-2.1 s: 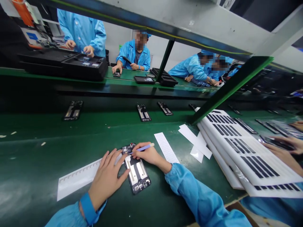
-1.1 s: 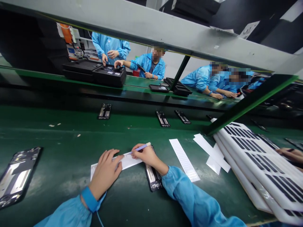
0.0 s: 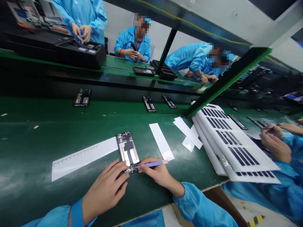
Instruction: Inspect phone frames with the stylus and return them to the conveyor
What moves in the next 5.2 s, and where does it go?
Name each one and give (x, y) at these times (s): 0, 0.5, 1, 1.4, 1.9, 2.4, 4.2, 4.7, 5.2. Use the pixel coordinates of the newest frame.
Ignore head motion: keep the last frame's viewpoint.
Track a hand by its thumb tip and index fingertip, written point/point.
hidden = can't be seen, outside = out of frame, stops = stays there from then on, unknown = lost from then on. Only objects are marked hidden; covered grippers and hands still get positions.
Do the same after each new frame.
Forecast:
purple stylus: (154, 164) (154, 165) (154, 166) (152, 167) (151, 168) (151, 168) (144, 102) (144, 121) (142, 146)
black phone frame: (128, 151) (128, 151) (128, 151) (128, 151) (128, 151) (128, 151) (137, 101) (148, 100) (148, 100)
black phone frame: (149, 103) (149, 103) (149, 103) (149, 103) (149, 103) (149, 103) (149, 103) (167, 98) (132, 140)
left hand: (125, 181)/(131, 177) (125, 181)/(132, 176) (127, 184)/(134, 171) (127, 185)/(130, 174) (127, 183)/(131, 173) (127, 183)/(132, 168) unknown
right hand: (141, 166)/(140, 166) (141, 166)/(139, 167) (141, 167)/(139, 168) (140, 170)/(138, 167) (140, 169)/(137, 171) (139, 170)/(137, 171) (137, 113)/(140, 104) (163, 104)/(170, 102) (134, 149)/(140, 138)

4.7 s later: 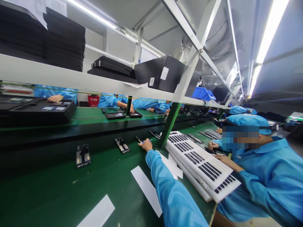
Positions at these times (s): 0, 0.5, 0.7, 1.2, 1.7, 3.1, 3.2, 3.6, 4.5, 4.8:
purple stylus: (125, 173) (130, 209) (142, 212) (172, 196) (171, 196) (128, 198) (127, 198) (128, 198) (92, 217) (94, 214)
black phone frame: (141, 141) (116, 209) outside stops
right hand: (140, 144)/(145, 141) (121, 222)/(125, 198) (136, 205)/(137, 190) (161, 198)/(160, 201) (161, 199)/(161, 203) (114, 207)/(114, 209) (114, 207)/(114, 209) (117, 200)/(117, 204) outside outside

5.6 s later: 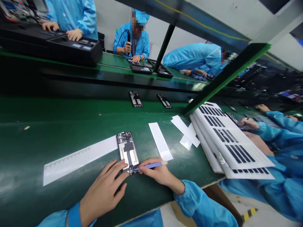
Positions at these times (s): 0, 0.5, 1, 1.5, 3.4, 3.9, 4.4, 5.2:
purple stylus: (153, 165) (153, 165) (151, 167) (151, 169) (135, 99) (151, 100) (141, 151) (187, 149)
black phone frame: (127, 152) (127, 152) (127, 152) (127, 152) (130, 96) (136, 96) stops
black phone frame: (135, 99) (135, 99) (135, 99) (135, 99) (135, 99) (145, 96) (122, 153) (123, 148)
right hand: (140, 168)/(138, 169) (140, 169)/(138, 169) (139, 173)/(137, 169) (138, 173)/(136, 173) (132, 101)/(139, 96) (144, 102)/(153, 99) (136, 149)/(143, 141) (177, 146)/(174, 147)

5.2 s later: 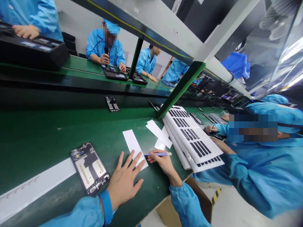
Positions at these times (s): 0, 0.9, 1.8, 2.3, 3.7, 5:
purple stylus: (160, 154) (159, 154) (159, 153) (161, 154) (101, 148) (66, 161)
right hand: (150, 153)/(149, 153) (149, 154)/(148, 155) (149, 153)/(148, 155) (150, 154)/(149, 155) (84, 156)/(86, 156) (40, 176)/(49, 174)

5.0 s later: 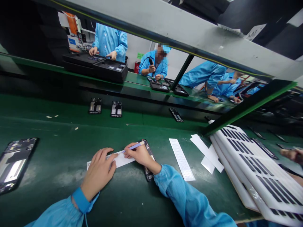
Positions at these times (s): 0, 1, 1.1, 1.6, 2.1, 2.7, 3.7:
purple stylus: (135, 146) (172, 166) (173, 166) (173, 166) (172, 167) (172, 169) (179, 159)
left hand: (113, 161)/(117, 156) (147, 187)/(154, 177) (147, 187)/(154, 176) (148, 188)/(156, 174) (149, 188)/(156, 175) (150, 190)/(152, 176) (148, 188)/(153, 176)
right hand: (124, 150)/(125, 151) (163, 170)/(160, 171) (163, 169)/(160, 170) (162, 170)/(160, 170) (163, 170)/(159, 170) (162, 173)/(159, 171) (169, 155)/(166, 154)

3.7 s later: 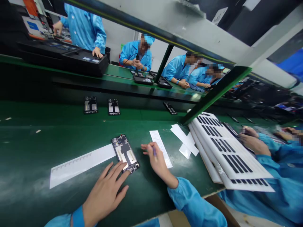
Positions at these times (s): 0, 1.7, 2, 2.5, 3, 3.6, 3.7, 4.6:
purple stylus: (154, 151) (128, 107) (131, 141) (181, 152) (183, 157) (185, 158) (186, 158) (138, 129)
black phone frame: (114, 107) (122, 109) (128, 135) (129, 144) stops
left hand: (124, 184)/(130, 172) (116, 175)/(120, 168) (118, 175)/(122, 161) (156, 176)/(164, 164) (165, 175)/(168, 161) unknown
right hand: (145, 149)/(143, 148) (119, 115)/(127, 106) (124, 149)/(131, 137) (184, 147)/(173, 151) (174, 152)/(172, 156) (174, 154)/(171, 155) (175, 154)/(173, 156) (129, 130)/(129, 132)

